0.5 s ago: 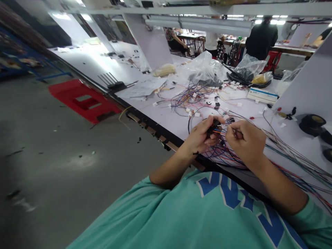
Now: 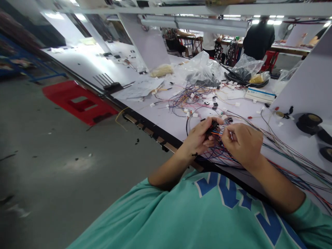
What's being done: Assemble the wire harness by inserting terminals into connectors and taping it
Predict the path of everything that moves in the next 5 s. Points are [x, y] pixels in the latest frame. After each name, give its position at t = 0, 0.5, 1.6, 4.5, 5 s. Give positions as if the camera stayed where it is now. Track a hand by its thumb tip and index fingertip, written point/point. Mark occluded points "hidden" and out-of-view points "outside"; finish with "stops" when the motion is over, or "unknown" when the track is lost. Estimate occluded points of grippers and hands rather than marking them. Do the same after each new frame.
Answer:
multicolored wire harness with black connector: [218, 140] [217, 141] [198, 108] hidden [192, 119]
black sleeved cable with white connector: [187, 128] [187, 128] [187, 128] [226, 141] [246, 115]
left hand: [214, 115]/[221, 125] [213, 119]/[223, 126] [149, 58]/[166, 63] unknown
right hand: [228, 127]/[226, 136] [225, 133]/[223, 139] [225, 122]/[227, 128] [215, 134]/[215, 134] [251, 114]/[252, 122]

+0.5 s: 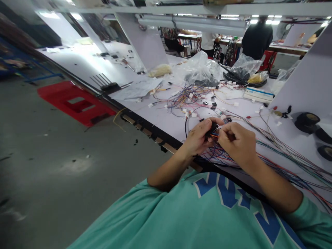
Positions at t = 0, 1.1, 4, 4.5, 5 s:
multicolored wire harness with black connector: [216, 141] [194, 109] hidden [191, 121] [191, 113]
black sleeved cable with white connector: [186, 128] [186, 128] [225, 141] [245, 115] [211, 144]
left hand: [212, 119]/[221, 126] [146, 58]/[163, 63] unknown
right hand: [224, 133]/[222, 139] [224, 122]/[225, 128] [214, 134]/[214, 134] [250, 113]/[251, 122] [232, 142]/[229, 141]

